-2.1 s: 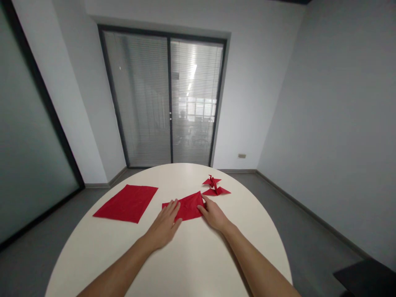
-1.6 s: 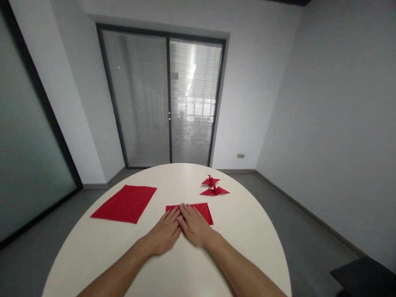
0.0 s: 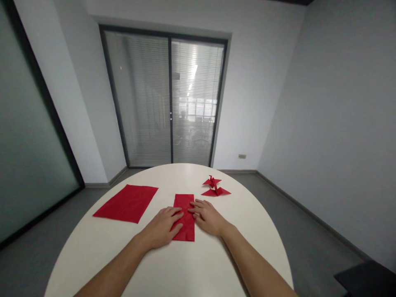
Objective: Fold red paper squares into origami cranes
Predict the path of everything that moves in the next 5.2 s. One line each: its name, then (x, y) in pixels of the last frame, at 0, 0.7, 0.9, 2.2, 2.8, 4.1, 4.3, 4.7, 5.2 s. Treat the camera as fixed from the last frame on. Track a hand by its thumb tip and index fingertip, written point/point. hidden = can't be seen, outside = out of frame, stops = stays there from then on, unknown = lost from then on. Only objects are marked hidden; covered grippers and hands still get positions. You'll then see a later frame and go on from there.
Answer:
folded red origami paper: (184, 217) (184, 216) (184, 214) (184, 207) (183, 210) (188, 216) (190, 216) (189, 215) (189, 219)
left hand: (181, 225)/(185, 214) (180, 242)/(186, 218) (178, 239)/(185, 219) (174, 213)/(173, 198) (182, 220)/(185, 208) (180, 218)/(182, 209) stops
right hand: (195, 217)/(188, 210) (193, 240)/(186, 219) (194, 230)/(189, 222) (193, 211)/(194, 194) (187, 218)/(182, 207) (191, 226)/(188, 205) (196, 219)/(194, 200) (198, 217)/(194, 200) (199, 215)/(191, 202)

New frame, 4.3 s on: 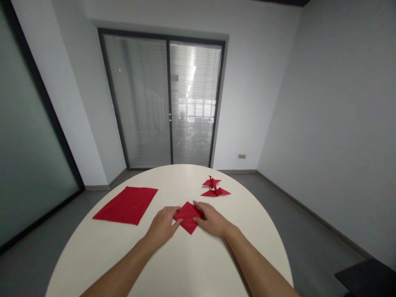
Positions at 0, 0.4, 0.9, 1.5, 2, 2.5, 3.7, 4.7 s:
folded red origami paper: (189, 217) (188, 216) (188, 220) (187, 220) (187, 208) (194, 217) (193, 227) (196, 220)
left hand: (180, 219)/(181, 209) (178, 218)/(181, 207) (179, 218)/(181, 207) (178, 214)/(182, 213) (174, 203)/(174, 202) (175, 207)/(178, 204) (180, 223)/(183, 216) (178, 211)/(179, 207)
right hand: (195, 220)/(193, 201) (197, 218)/(193, 201) (198, 216)/(190, 204) (193, 216)/(193, 215) (197, 203)/(197, 203) (201, 205)/(199, 201) (193, 219)/(186, 215) (197, 205)/(194, 203)

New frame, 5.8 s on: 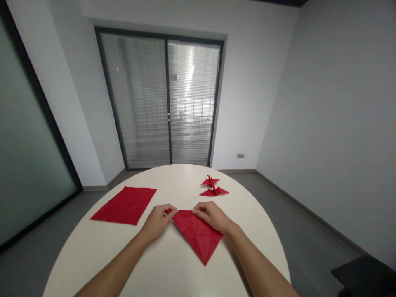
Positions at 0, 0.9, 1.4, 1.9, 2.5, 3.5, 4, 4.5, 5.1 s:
folded red origami paper: (197, 232) (193, 236) (192, 219) (192, 224) (188, 219) (183, 221) stops
left hand: (178, 210)/(179, 215) (179, 215)/(179, 220) (180, 219)/(178, 216) (182, 229)/(190, 218) (180, 223)/(185, 209) (179, 226)/(185, 212) (180, 221)/(183, 209) (179, 225)/(184, 210) (181, 227)/(184, 209)
right hand: (194, 210)/(194, 216) (192, 217)/(190, 218) (200, 205)/(202, 195) (196, 212)/(200, 193) (202, 216)/(190, 213) (181, 229)/(181, 210) (179, 235)/(184, 209) (178, 229)/(181, 210) (185, 231)/(186, 210)

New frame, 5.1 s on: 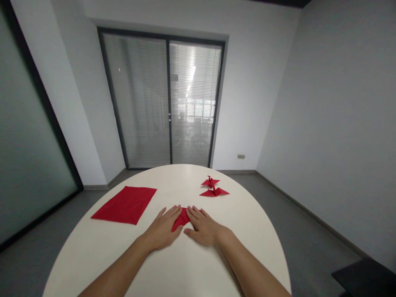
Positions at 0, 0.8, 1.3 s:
right hand: (185, 231)/(187, 210) (189, 231)/(186, 210) (190, 223)/(184, 218)

